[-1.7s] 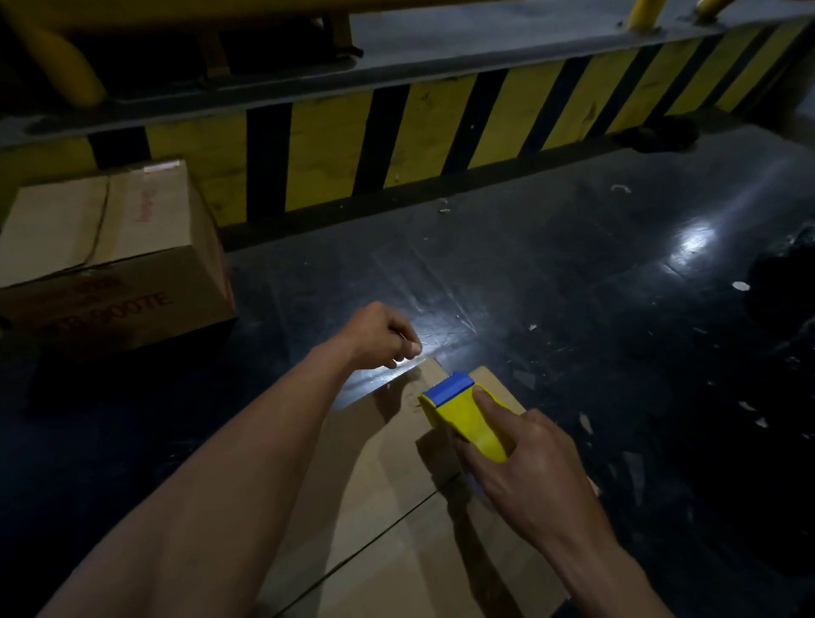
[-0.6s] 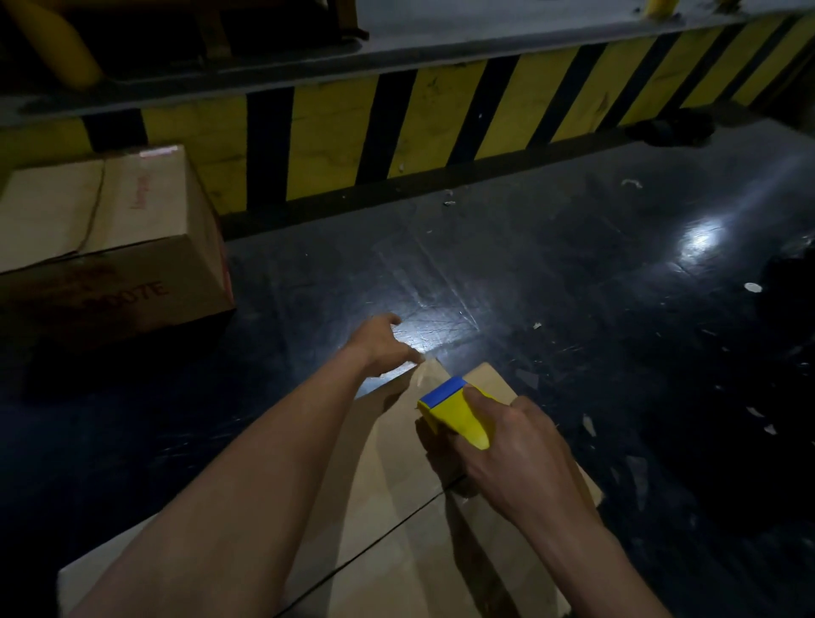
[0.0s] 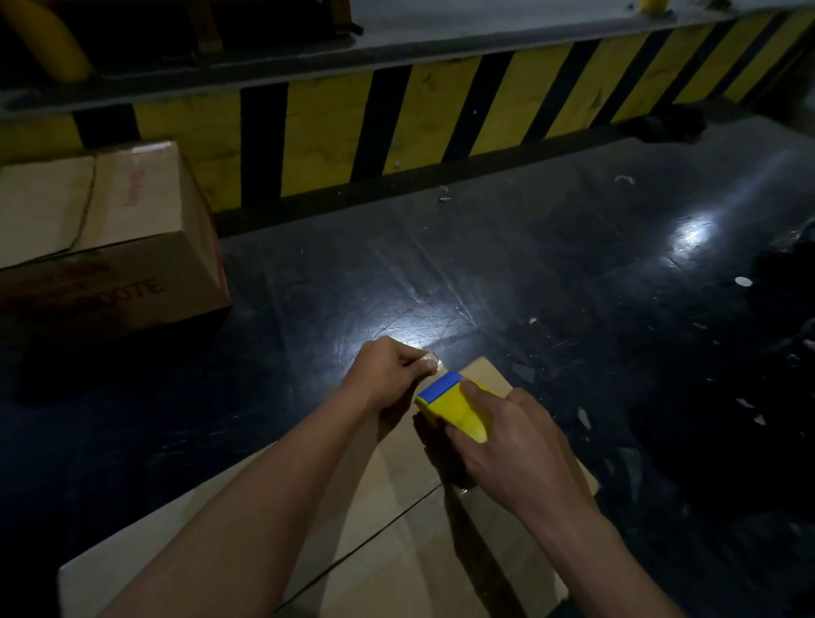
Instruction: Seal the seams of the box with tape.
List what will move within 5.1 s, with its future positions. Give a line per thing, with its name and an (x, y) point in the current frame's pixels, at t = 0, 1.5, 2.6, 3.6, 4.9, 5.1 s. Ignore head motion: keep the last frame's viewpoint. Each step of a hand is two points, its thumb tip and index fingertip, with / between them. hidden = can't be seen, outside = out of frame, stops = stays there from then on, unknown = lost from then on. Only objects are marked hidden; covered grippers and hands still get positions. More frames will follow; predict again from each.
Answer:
yellow and blue tape dispenser: (457, 412) (500, 431) (508, 436) (556, 429) (499, 450) (500, 451)
left hand: (431, 362)/(431, 358) (438, 394)/(440, 359) (437, 387)/(443, 358) (467, 354)/(475, 435) (423, 347)/(419, 345) (425, 347)/(421, 347)
right hand: (448, 415)/(464, 360) (493, 446)/(500, 377) (503, 445)/(502, 382) (547, 457)/(554, 366) (497, 473)/(503, 396) (493, 470)/(505, 396)

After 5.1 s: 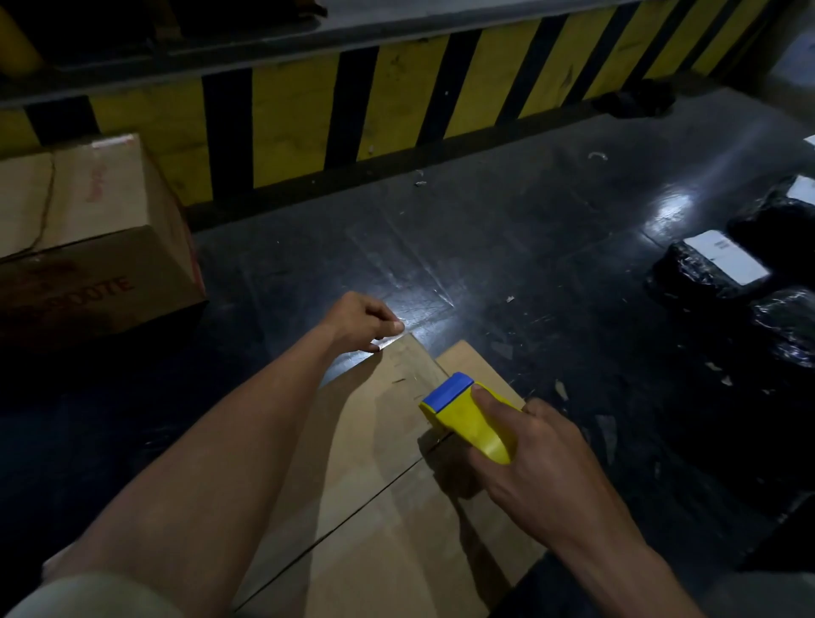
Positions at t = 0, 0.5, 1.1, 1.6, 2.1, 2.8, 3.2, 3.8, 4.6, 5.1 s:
yellow and blue tape dispenser: (470, 420) (471, 423) (468, 425) (470, 422) (485, 436) (500, 451) (514, 470) (548, 514) (601, 579) (609, 603)
left hand: (401, 329)/(397, 330) (393, 340)/(396, 342) (420, 342)/(417, 320) (427, 361)/(421, 322) (431, 364)/(422, 322) (440, 396)/(433, 355) (456, 406)/(449, 359) (482, 437)/(459, 387) (520, 470)/(466, 398) (551, 508)/(498, 419)
right hand: (463, 439)/(474, 368) (468, 435)/(473, 378) (465, 430)/(468, 378) (470, 431)/(468, 373) (485, 446)/(487, 404) (503, 462)/(505, 434) (518, 478)/(517, 438) (561, 528)/(552, 479) (611, 596)/(597, 526) outside/(614, 538)

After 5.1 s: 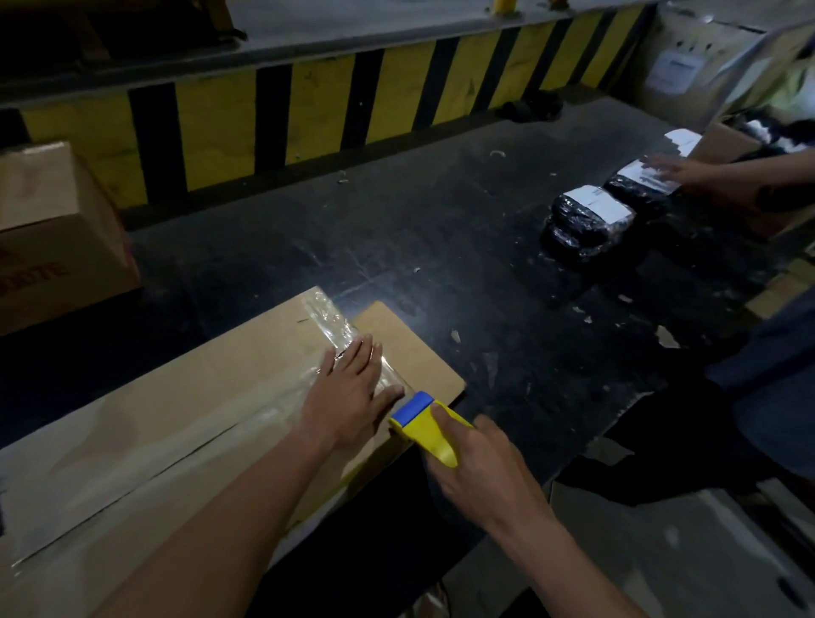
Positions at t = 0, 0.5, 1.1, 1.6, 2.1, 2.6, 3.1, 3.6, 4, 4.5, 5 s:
yellow and blue tape dispenser: (427, 431) (438, 443) (440, 451) (452, 465) (443, 449) (422, 429) (186, 458) (121, 479) (34, 494) outside outside
left hand: (398, 383)/(377, 340) (402, 382)/(376, 339) (418, 389)/(377, 339) (421, 396)/(382, 343) (423, 397)/(382, 343) (352, 381)/(348, 358) (102, 518)/(69, 490) (64, 514)/(88, 524) (6, 452)/(40, 454) outside/(10, 455) outside/(17, 465)
right hand: (429, 445)/(434, 389) (441, 459)/(441, 403) (443, 469)/(450, 411) (452, 489)/(459, 425) (448, 465)/(442, 440) (435, 446)/(434, 433) (184, 475)/(185, 416) (114, 494)/(121, 423) (26, 512)/(32, 426) outside outside

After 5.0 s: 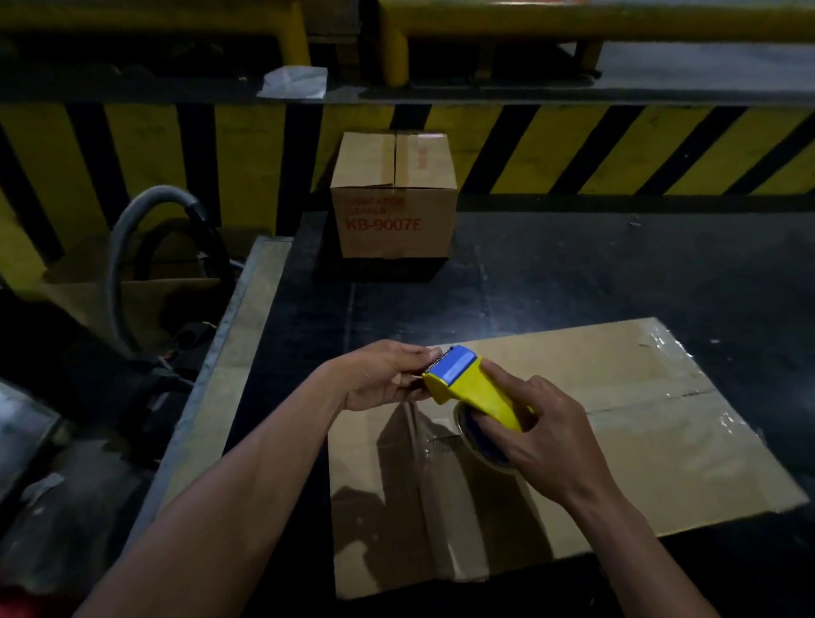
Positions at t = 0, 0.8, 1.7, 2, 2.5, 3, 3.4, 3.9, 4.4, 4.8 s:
yellow and blue tape dispenser: (476, 394) (464, 379) (457, 396) (446, 400) (442, 403) (447, 408) stops
left hand: (437, 352)/(451, 360) (423, 361)/(435, 359) (418, 345)/(426, 346) (416, 337)/(421, 338) (417, 339)/(420, 335) (418, 344)/(420, 342) (412, 354)/(415, 343) (431, 355)/(430, 352) (417, 338)/(419, 333) (434, 362)/(428, 347)
right hand: (477, 413)/(489, 352) (470, 404)/(477, 341) (444, 414)/(464, 354) (432, 418)/(455, 359) (433, 415)/(451, 362) (436, 420)/(455, 364) (437, 419)/(453, 370) (434, 418)/(451, 370) (437, 416)/(452, 376) (441, 418)/(455, 372)

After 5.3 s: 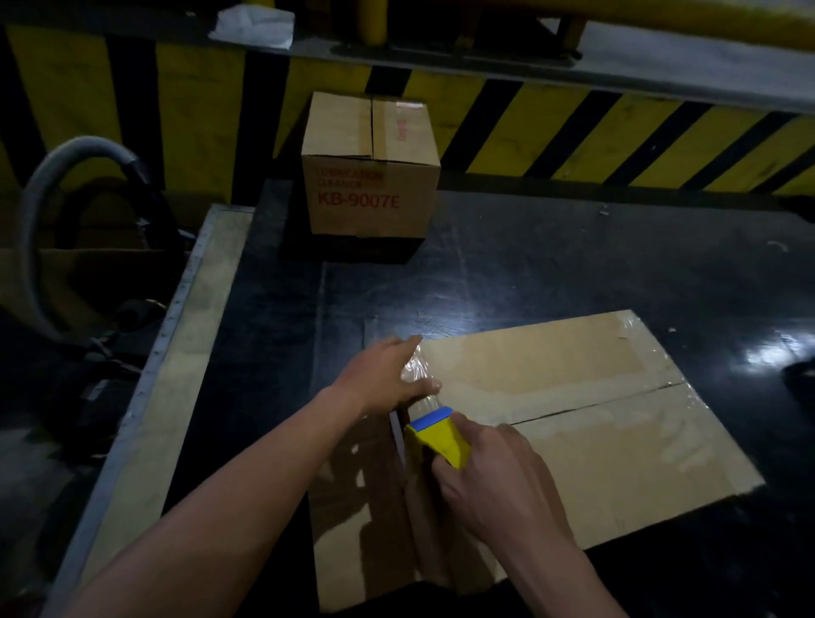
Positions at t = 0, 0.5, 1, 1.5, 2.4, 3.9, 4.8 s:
yellow and blue tape dispenser: (441, 438) (453, 482) (471, 532) (488, 562) (496, 613) outside outside
left hand: (439, 380)/(421, 343) (439, 379)/(412, 317) (446, 408)/(427, 360) (458, 419)/(429, 356) (479, 452)/(442, 371) (495, 510)/(473, 416) (622, 483)/(594, 437)
right hand: (441, 439)/(450, 404) (451, 481)/(461, 445) (463, 530)/(480, 462) (477, 557)/(497, 475) (478, 617)/(498, 527) outside/(514, 571) (754, 589)/(771, 535)

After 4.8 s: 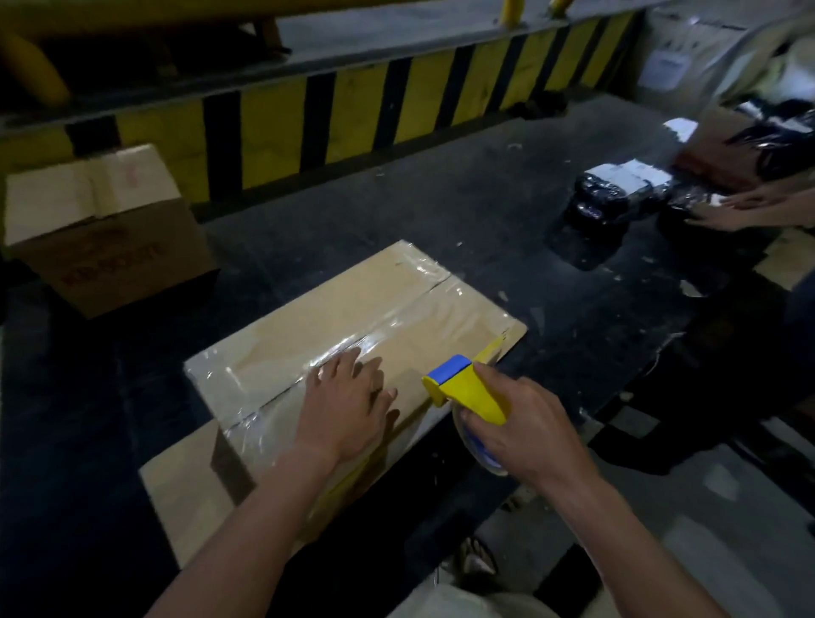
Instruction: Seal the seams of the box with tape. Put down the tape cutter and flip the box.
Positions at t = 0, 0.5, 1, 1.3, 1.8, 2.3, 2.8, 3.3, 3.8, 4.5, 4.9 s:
yellow and blue tape dispenser: (469, 396) (563, 316) (557, 347) (556, 339) (555, 321) (561, 324) (561, 324) hidden hidden hidden hidden
long cardboard box with yellow stripe: (350, 370) (350, 370) (350, 370) (350, 370) (350, 370) (343, 358) (326, 344) (300, 271) (307, 295) (296, 295) (293, 300)
left hand: (391, 385)/(377, 362) (479, 317)/(452, 294) (452, 320)/(431, 295) (454, 320)/(431, 296) (456, 320)/(430, 294) (324, 367)/(290, 355) (217, 386)/(191, 405) (153, 352)/(91, 332) (74, 344)/(121, 341) (185, 367)/(102, 324) (194, 370)/(63, 341)
right hand: (463, 405)/(463, 361) (552, 327)/(553, 307) (553, 341)/(557, 341) (542, 370)/(562, 326) (533, 338)/(561, 306) (429, 310)/(438, 283) (409, 289)/(423, 270) (409, 220)/(413, 187) (416, 229)/(412, 211) (408, 244)/(407, 185) (402, 260)/(412, 190)

